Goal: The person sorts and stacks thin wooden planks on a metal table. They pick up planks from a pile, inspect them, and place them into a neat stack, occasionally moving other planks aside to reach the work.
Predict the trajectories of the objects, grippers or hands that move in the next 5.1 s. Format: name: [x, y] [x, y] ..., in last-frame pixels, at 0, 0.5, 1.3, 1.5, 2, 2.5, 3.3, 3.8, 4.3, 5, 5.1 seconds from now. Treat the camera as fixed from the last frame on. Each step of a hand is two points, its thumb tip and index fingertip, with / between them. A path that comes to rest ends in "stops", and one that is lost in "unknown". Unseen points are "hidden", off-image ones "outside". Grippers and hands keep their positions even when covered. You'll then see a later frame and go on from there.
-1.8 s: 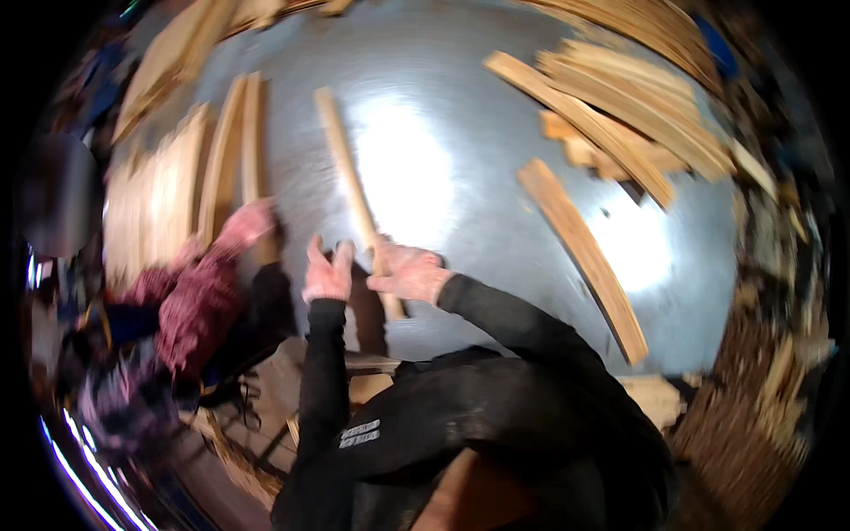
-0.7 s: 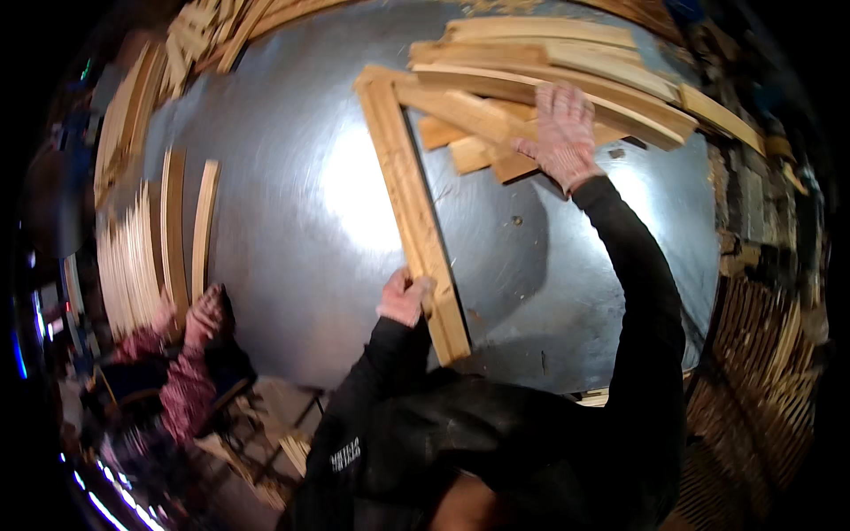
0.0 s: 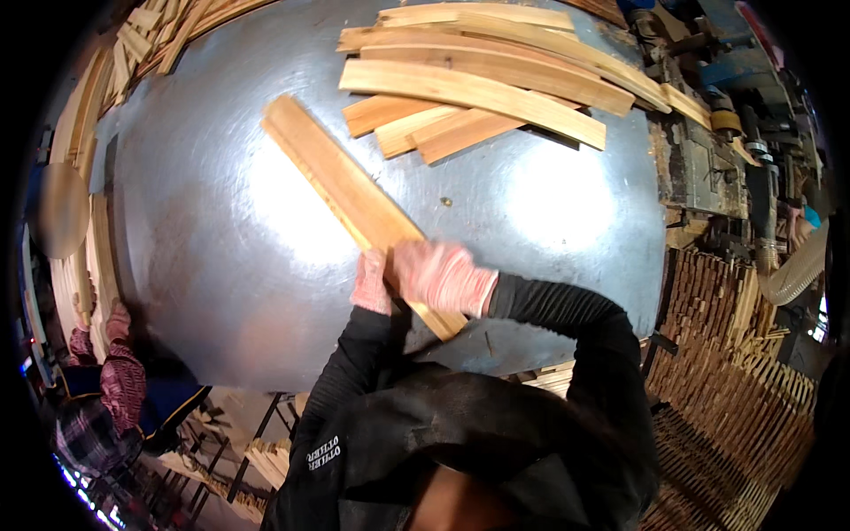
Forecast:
thin golden wooden plank: [348, 223] [339, 231] [250, 293] [237, 301] [238, 300] [200, 288] [191, 322] [191, 322] hidden hidden hidden
tan wooden plank: [356, 219] [346, 230] [261, 288] [248, 294] [227, 288] [207, 282] hidden hidden hidden hidden hidden
tan wooden plank: [361, 199] [348, 217] [255, 277] [246, 282] [228, 277] [213, 273] hidden hidden hidden hidden hidden
pale wooden plank with a round knot: [558, 46] [457, 6] [320, 160] [309, 198] [236, 292] [205, 278] hidden hidden hidden hidden hidden
loose pile of wooden planks: [478, 86] [478, 86] [367, 264] [332, 302] [339, 242] stops
knotty wooden plank: hidden [637, 87] [547, 153] [520, 170] stops
bunch of light wooden planks: hidden hidden hidden hidden hidden hidden [248, 293] [269, 279] [250, 284] [181, 313] [186, 316]
pale wooden plank with a dark knot: hidden hidden hidden hidden hidden hidden hidden hidden hidden [305, 273] [284, 297]
left hand: [379, 253]/[379, 246] [391, 276]/[386, 267] [268, 275]/[264, 274] [263, 287]/[259, 283] [242, 281]/[255, 269] [215, 286]/[206, 282] [255, 303]/[246, 284] [270, 278]/[266, 264] [268, 284]/[275, 273] [235, 313]/[203, 304] [293, 316]/[286, 290]
right hand: [415, 260]/[411, 241] [527, 8]/outside [376, 186]/[410, 174] [375, 231]/[405, 211] [294, 345]/[297, 294] [390, 308]/[395, 271] [395, 336]/[385, 285] [267, 258]/[279, 248] [289, 335]/[287, 293] [347, 298]/[354, 264] [319, 291]/[324, 251]

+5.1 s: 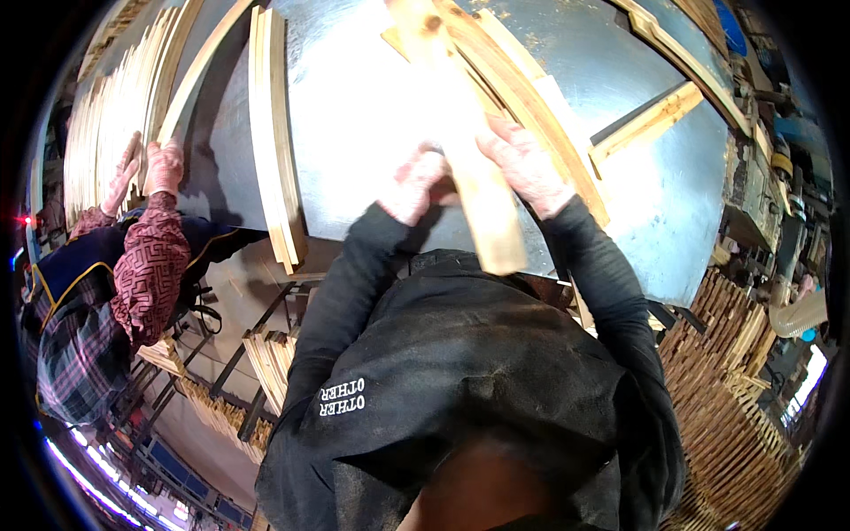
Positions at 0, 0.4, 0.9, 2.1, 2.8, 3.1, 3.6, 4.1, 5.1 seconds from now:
pale wooden plank with a dark knot: [462, 133] [435, 138] [430, 138] [299, 136] [299, 136] [299, 136] [299, 136] hidden hidden
bunch of pale wooden planks: hidden hidden hidden [568, 170] [430, 96] [420, 117] [396, 97] [414, 111] [397, 108]
left hand: [429, 169]/[421, 142] [452, 160]/[441, 155] [441, 141]/[421, 130] [374, 130]/[386, 122] [441, 133]/[426, 123] [433, 162]/[420, 137] [399, 141]/[361, 123] [429, 155]/[365, 126] [418, 170]/[357, 137]
right hand: [486, 146]/[489, 114] [521, 176]/[547, 141] [576, 254]/[606, 222] [588, 205]/[559, 195] [462, 105]/[473, 93] [485, 152]/[492, 121] [497, 136]/[492, 122] [435, 165]/[447, 136] [430, 157]/[423, 138]

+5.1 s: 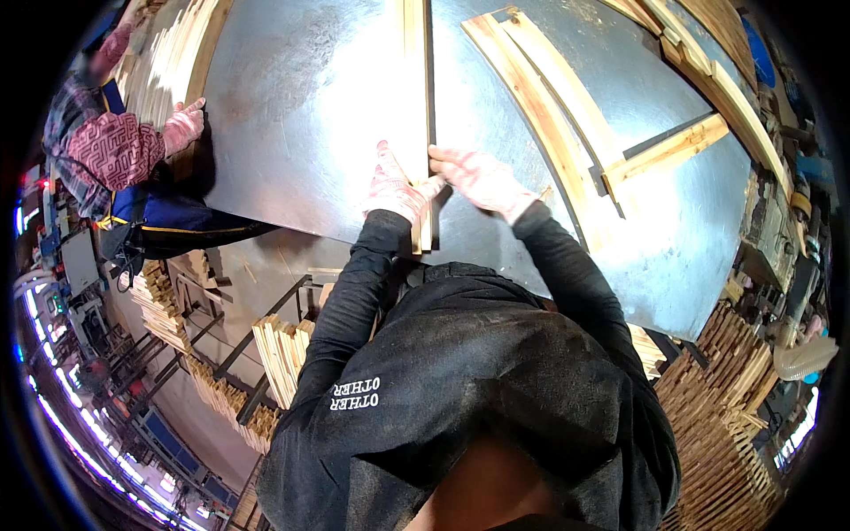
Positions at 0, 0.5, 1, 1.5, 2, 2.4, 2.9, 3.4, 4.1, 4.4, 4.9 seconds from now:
bunch of pale wooden planks: [414, 119] [277, 66] [285, 54] [285, 54] hidden hidden hidden hidden hidden hidden hidden
reddish-streaked wooden plank: [541, 122] [513, 93] [483, 100] [451, 106] [441, 109] [441, 102] [444, 77] [444, 77] hidden hidden hidden
pale wooden plank: [571, 106] [571, 106] [578, 102] [471, 110] [452, 109] [450, 103] [453, 76] [453, 76] hidden hidden hidden
bunch of tan wooden planks: hidden [629, 7] [629, 7] [629, 7] [629, 7] outside [556, 15] [535, 27] [389, 43] [425, 71] [422, 67]
pair of tan wooden planks: hidden hidden hidden [685, 3] [685, 3] [685, 3] [685, 3] outside [491, 10] [481, 31] [408, 48]
smooth tan wooden plank: hidden [689, 98] [689, 98] [689, 98] [683, 88] [647, 79] [647, 79] [647, 79] [647, 79] [647, 79] [586, 60]
left hand: [434, 179]/[377, 143] [279, 115]/[248, 104] [479, 137]/[481, 127] [477, 146]/[471, 142] [473, 158]/[458, 147] [481, 156]/[463, 140] [521, 65]/[528, 69] [539, 118]/[523, 105] [411, 128]/[405, 108] [434, 148]/[411, 137] [421, 146]/[417, 132]
right hand: [447, 167]/[441, 148] [533, 158]/[557, 122] [516, 103]/[541, 75] [476, 114]/[498, 116] [661, 83]/[670, 59] [583, 1]/outside [536, 65]/[527, 51] outside [490, 58]/[483, 45] [465, 52]/[502, 48] [540, 53]/[603, 60]

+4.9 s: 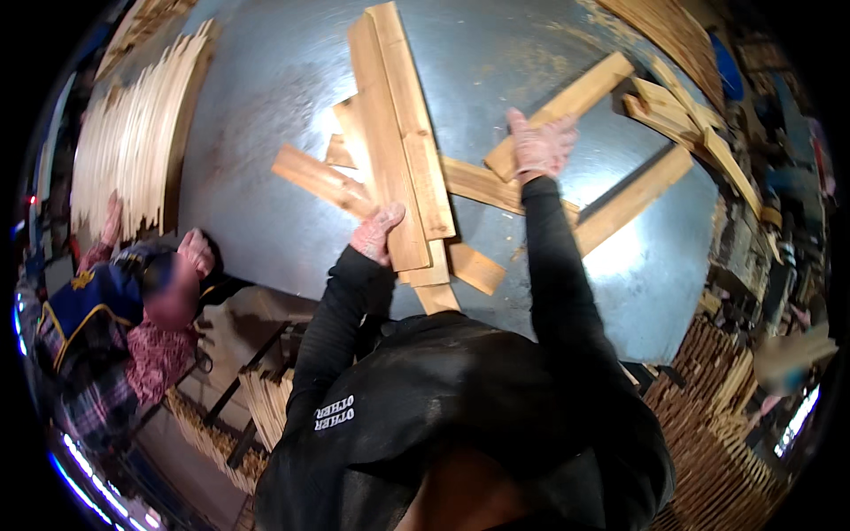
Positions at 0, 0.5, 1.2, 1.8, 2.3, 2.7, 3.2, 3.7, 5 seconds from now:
bunch of tan wooden planks: [402, 146] [413, 151] [434, 157] [433, 154] [409, 136] [411, 141] outside [292, 9] [279, 40]
pair of tan wooden planks: [390, 143] [403, 153] [415, 154] [417, 154] [401, 132] hidden hidden hidden hidden
smooth tan wooden plank: [560, 114] [447, 138] hidden hidden hidden hidden hidden hidden hidden
yellowish wooden plank: hidden hidden [615, 108] [615, 108] [615, 108] [615, 108] [630, 129] [584, 129] [366, 59]
left hand: [400, 216]/[396, 198] [443, 215]/[425, 203] [456, 218]/[450, 208] [441, 208]/[447, 196] [436, 208]/[427, 193] [423, 196]/[420, 184] [272, 75]/[257, 79] [292, 69]/[260, 47] [297, 98]/[241, 86]
right hand: [516, 115]/[577, 119] [441, 185]/[482, 133] [502, 192]/[544, 147] [477, 211]/[474, 185] [504, 165]/[532, 141] [440, 202]/[447, 164] [606, 174]/[649, 168] [561, 212]/[588, 191] [411, 120]/[400, 129]

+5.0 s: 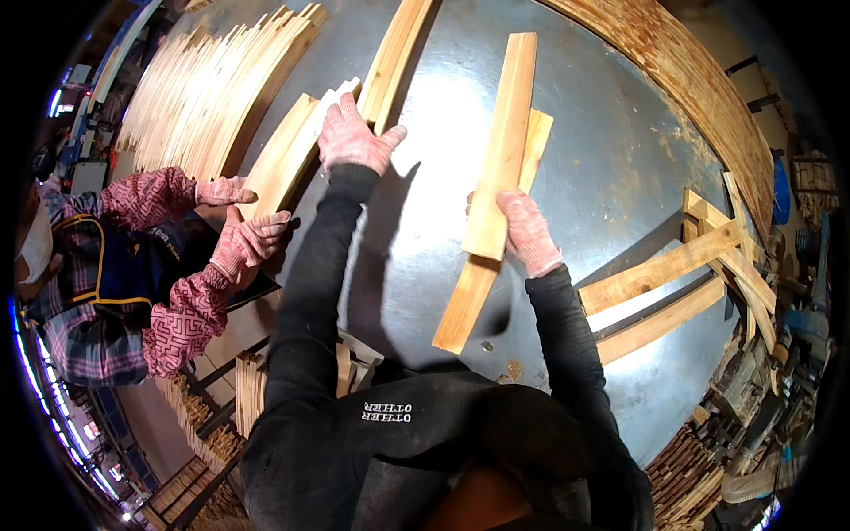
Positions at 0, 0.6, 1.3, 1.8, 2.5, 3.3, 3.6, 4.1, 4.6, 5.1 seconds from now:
yellowish wooden plank: [505, 153] [505, 220] [522, 248] [531, 249] [526, 221] [262, 240] [288, 209] [399, 251] [471, 205] [471, 205]
golden knotty wooden plank: [660, 269] [660, 269] [650, 223] [531, 254] [540, 232] [274, 226] [321, 208] [408, 255] [483, 205] [483, 205]
light wooden plank: hidden hidden hidden [688, 220] [534, 88] [606, 60] [584, 34] stops
brownish wooden plank: hidden hidden hidden hidden hidden [451, 178] [451, 178] [511, 194] [498, 221] [380, 219]
yellowish wooden plank: hidden hidden hidden hidden hidden [594, 126] [594, 126] [594, 126] [594, 126] [575, 108]
left hand: [395, 128]/[346, 93] [387, 137]/[350, 107] [497, 278]/[486, 239] [521, 282]/[511, 254] [526, 310]/[503, 274] [335, 327]/[294, 285] [347, 296]/[310, 261] [371, 336]/[351, 304] [439, 227]/[451, 187] [333, 284]/[322, 267]
right hand: [498, 196]/[483, 199] [500, 166]/[553, 155] [592, 231]/[629, 231] [615, 244]/[645, 214] [574, 124]/[578, 78] [629, 163]/[666, 137] [472, 59]/[519, 41] [516, 198]/[513, 166] [530, 228]/[492, 200] [608, 152]/[625, 131]

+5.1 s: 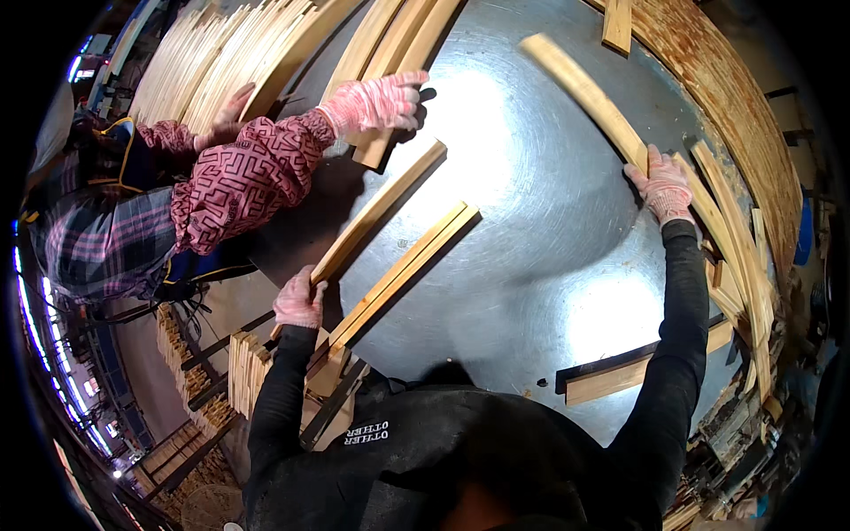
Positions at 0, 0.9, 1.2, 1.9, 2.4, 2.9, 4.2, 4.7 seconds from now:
yellowish wooden plank: [398, 279] [387, 231] [367, 233] [383, 278] [383, 278] [383, 278] hidden hidden
golden knotty wooden plank: [408, 283] [392, 235] [374, 237] [391, 279] [391, 279] [391, 279] hidden hidden
brownish wooden plank: [372, 219] [414, 217] [388, 218] [416, 238] [416, 238] [416, 238] hidden hidden
yellowish wooden plank: [600, 113] [700, 227] [700, 227] hidden hidden hidden hidden hidden
bunch of knotty wooden planks: hidden [750, 255] [732, 206] [627, 294] [574, 257] [487, 239] hidden hidden
pair of light wooden planks: hidden hidden hidden [734, 299] [698, 244] [667, 164] [477, 307] [395, 201]
pale yellow wooden plank: hidden hidden hidden hidden hidden [652, 193] [617, 275] [631, 278]
left hand: [320, 282]/[310, 265] [380, 303]/[355, 258] [358, 301]/[339, 259] [596, 301]/[590, 291] [534, 306]/[521, 290] [427, 328]/[404, 301] [465, 314]/[453, 286] [369, 291]/[348, 262]
right hand: [631, 169]/[654, 146] [643, 240]/[661, 223] [728, 259]/[756, 241] [621, 330]/[603, 315] [694, 268]/[722, 236] [695, 235]/[704, 193] [488, 275]/[485, 267] [593, 277]/[602, 235]

